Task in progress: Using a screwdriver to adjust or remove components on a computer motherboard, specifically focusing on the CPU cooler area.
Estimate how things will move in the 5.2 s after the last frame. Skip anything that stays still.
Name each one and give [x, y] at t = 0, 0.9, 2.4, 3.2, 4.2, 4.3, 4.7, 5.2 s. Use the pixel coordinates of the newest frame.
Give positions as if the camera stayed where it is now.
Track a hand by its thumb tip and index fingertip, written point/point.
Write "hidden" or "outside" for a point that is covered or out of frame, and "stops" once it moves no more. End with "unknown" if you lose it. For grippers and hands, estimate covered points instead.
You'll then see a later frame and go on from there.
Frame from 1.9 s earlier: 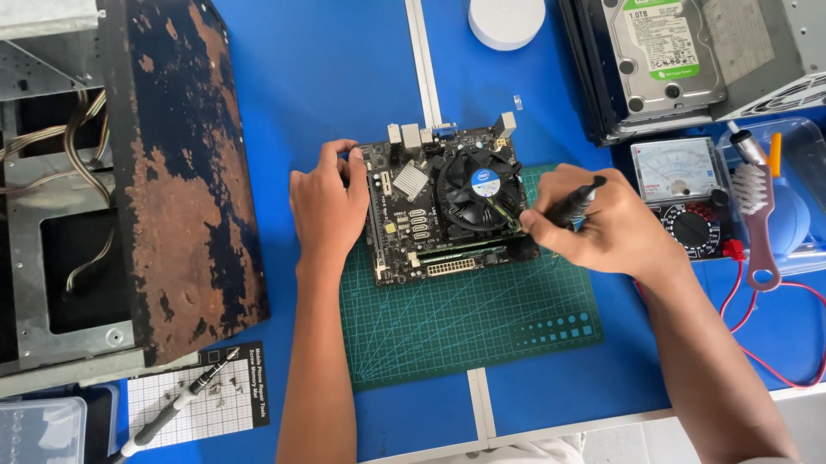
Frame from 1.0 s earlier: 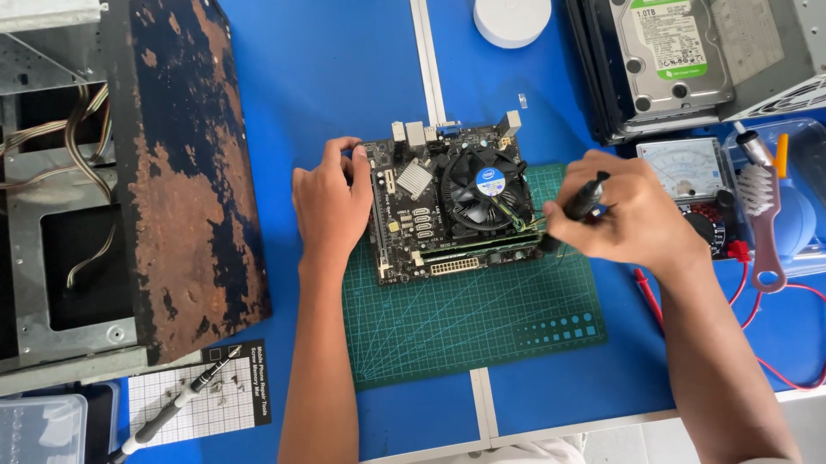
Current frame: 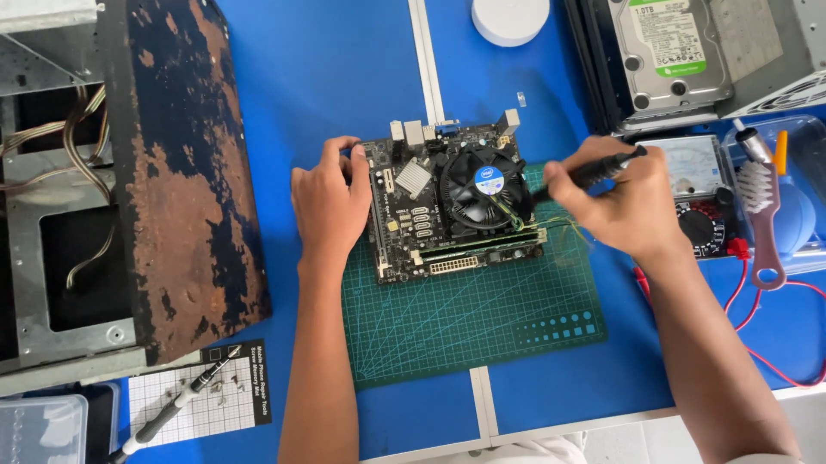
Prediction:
black cleaning brush: [585, 175] [571, 177] [563, 151] [572, 144] [561, 146] [563, 144] [562, 147] [540, 113]
right hand: [549, 166]/[562, 185] [546, 173]/[611, 198] [535, 153]/[539, 140] [537, 139]/[541, 130] [529, 146]/[530, 135] [535, 145]/[537, 132] [539, 147]/[539, 135] [516, 114]/[515, 109]

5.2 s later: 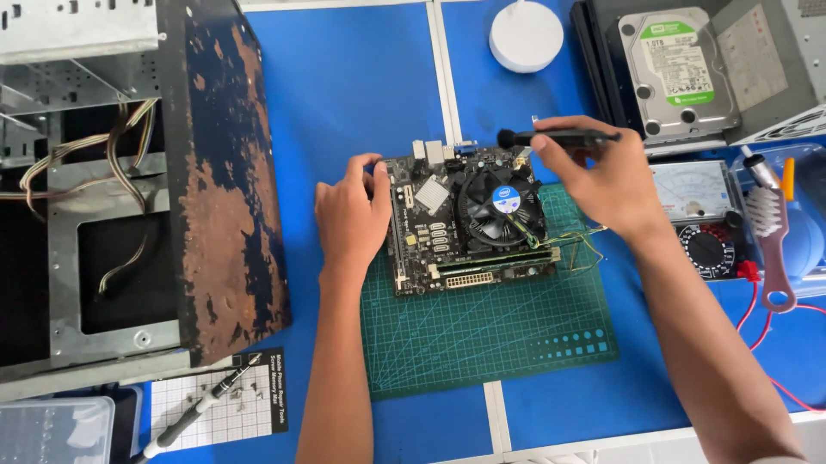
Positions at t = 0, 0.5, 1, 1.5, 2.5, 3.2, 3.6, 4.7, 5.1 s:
black cleaning brush: [559, 138] [526, 135] [514, 148] [506, 145] [498, 154] stops
right hand: [536, 138]/[534, 133] [512, 138]/[513, 137] [498, 148]/[496, 142] [488, 147]/[484, 138] [483, 153]/[478, 139] [476, 153]/[470, 139] stops

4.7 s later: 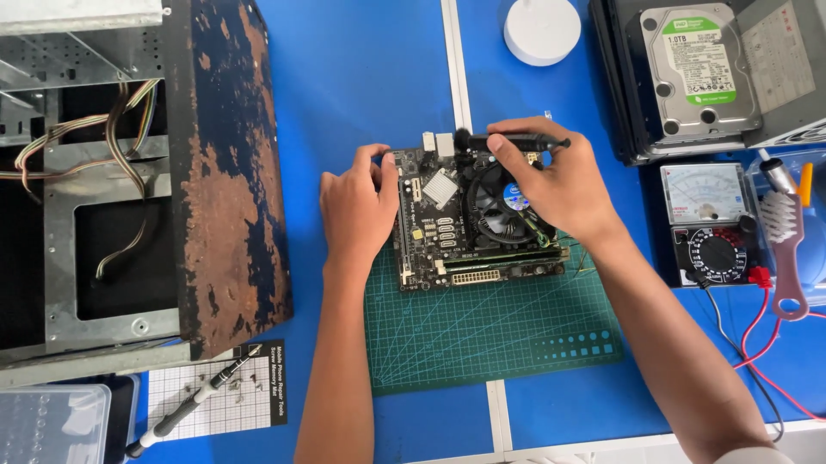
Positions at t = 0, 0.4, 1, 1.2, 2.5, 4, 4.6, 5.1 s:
black cleaning brush: [512, 142] [509, 144] [513, 144] [517, 138] [473, 133] [411, 109] [421, 116] [443, 140]
right hand: [492, 143]/[484, 130] [492, 142]/[484, 137] [497, 150]/[493, 149] [496, 141]/[495, 135] [455, 132]/[454, 135] [393, 107]/[431, 125] [397, 113]/[415, 123] [421, 142]/[427, 150]

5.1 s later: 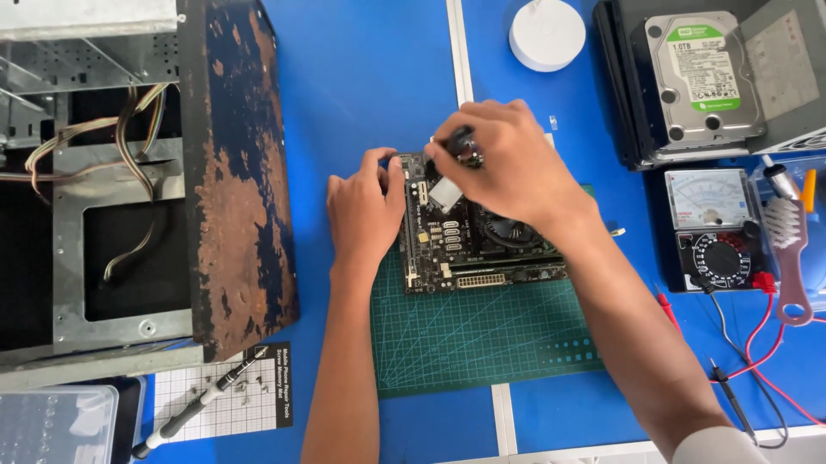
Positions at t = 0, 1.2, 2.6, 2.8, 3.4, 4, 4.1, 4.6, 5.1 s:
black cleaning brush: [453, 146] [459, 165] [439, 183] [440, 198] [442, 212] [446, 208] [446, 215] [447, 200] [444, 219]
right hand: [432, 147]/[436, 155] [439, 183]/[437, 182] [422, 197]/[419, 200] [425, 215]/[425, 221] [424, 230]/[419, 232] [424, 227]/[412, 227] [425, 239]/[413, 238] [430, 218]/[419, 216] [417, 241]/[412, 246]

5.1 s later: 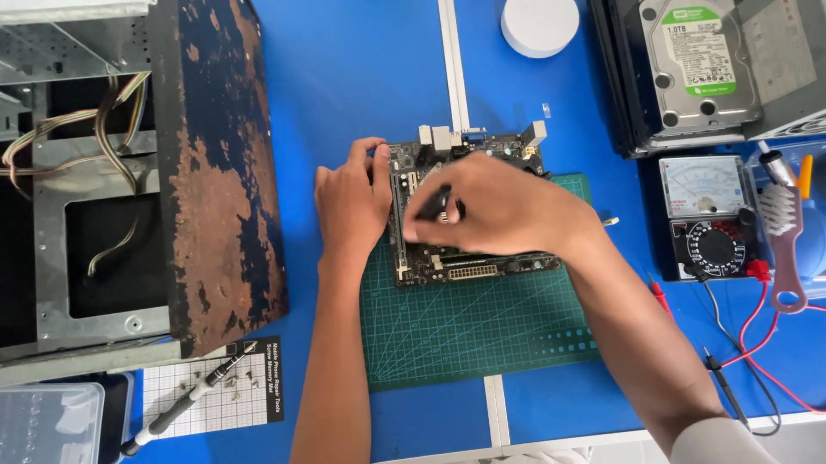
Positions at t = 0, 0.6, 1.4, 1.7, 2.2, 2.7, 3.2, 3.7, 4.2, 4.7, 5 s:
black cleaning brush: [431, 209] [428, 190] [427, 199] [428, 188] [427, 203] [426, 185] [432, 197] [425, 171] [427, 167] [429, 188] [431, 189]
right hand: [404, 232]/[400, 237] [406, 209]/[401, 212] [404, 219]/[398, 221] [412, 210]/[407, 215] [409, 225]/[400, 229] [412, 202]/[402, 202] [419, 219]/[405, 222] [409, 186]/[403, 180] [411, 178]/[401, 175] [412, 210]/[400, 209] [414, 211]/[404, 210]

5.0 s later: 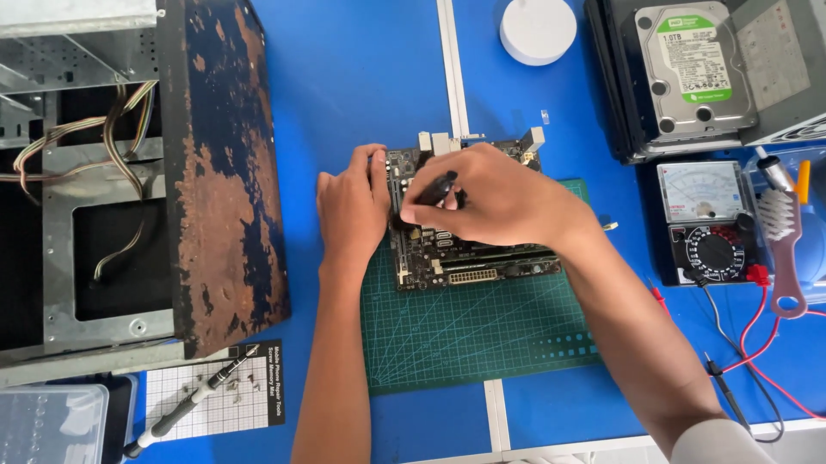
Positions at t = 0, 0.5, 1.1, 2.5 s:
black cleaning brush: [430, 195] [426, 177] [427, 181] [417, 210]
right hand: [413, 216]/[404, 215] [413, 191]/[400, 183] [412, 195]/[401, 190] [400, 224]/[413, 240]

